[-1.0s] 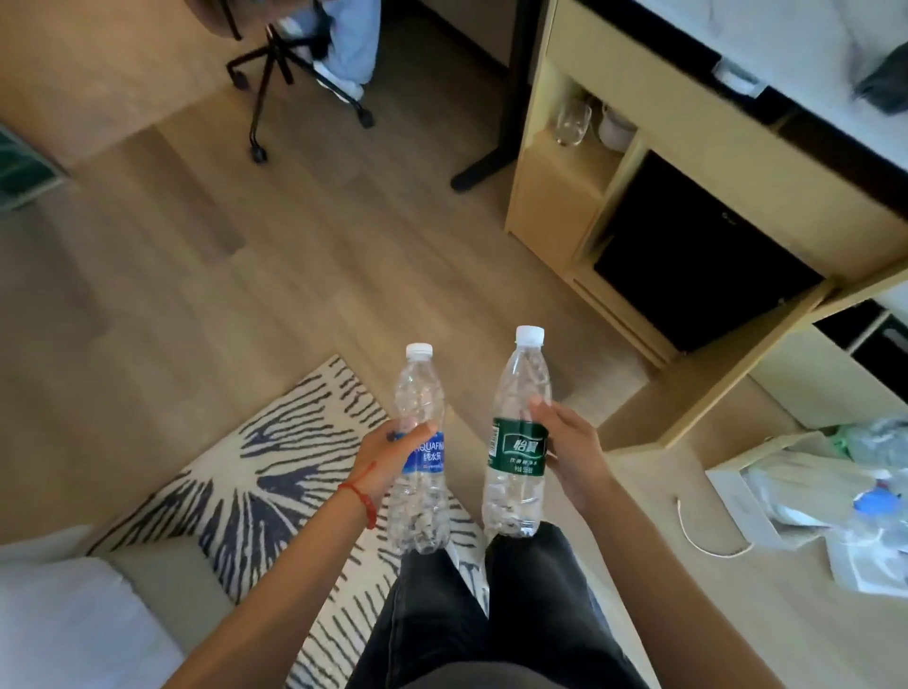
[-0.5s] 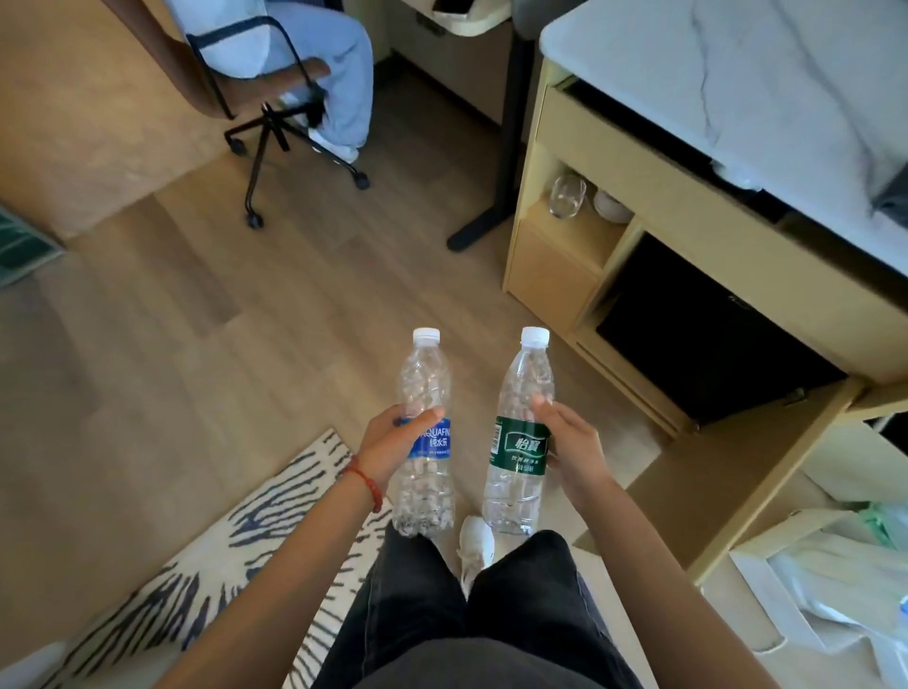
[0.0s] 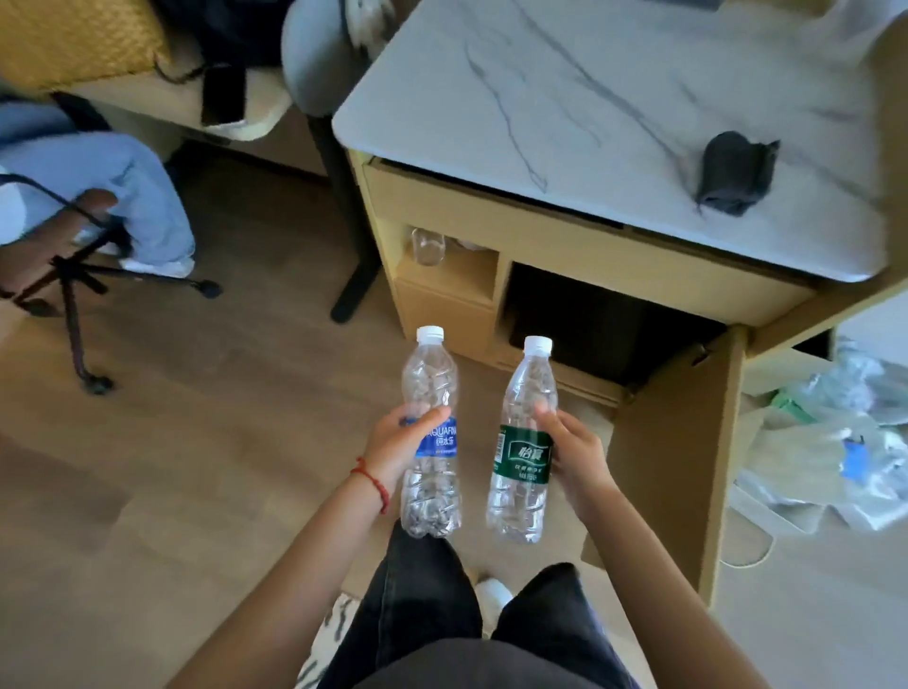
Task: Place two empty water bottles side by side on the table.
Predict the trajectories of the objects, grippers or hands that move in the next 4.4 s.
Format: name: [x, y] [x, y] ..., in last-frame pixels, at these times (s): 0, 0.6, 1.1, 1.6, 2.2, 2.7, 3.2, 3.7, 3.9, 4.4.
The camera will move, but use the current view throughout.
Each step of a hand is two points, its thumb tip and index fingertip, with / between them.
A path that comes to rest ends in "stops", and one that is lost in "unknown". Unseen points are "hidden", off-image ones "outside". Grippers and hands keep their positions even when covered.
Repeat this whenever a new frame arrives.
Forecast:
clear plastic bottle with blue label: [430, 433] [551, 295] [651, 139] [684, 3] outside outside outside outside outside outside
clear plastic bottle with green label: [525, 445] [627, 334] [761, 170] [784, 32] outside outside outside outside outside outside
left hand: [451, 408]/[440, 410] [580, 271]/[564, 278] [681, 109]/[663, 113] outside outside outside outside [739, 8]/outside [747, 1]/outside [738, 5]/outside
right hand: [533, 408]/[525, 415] [652, 304]/[637, 309] [801, 123]/[773, 139] outside/[802, 10] outside outside outside [773, 11]/outside [775, 5]/outside [771, 10]/outside

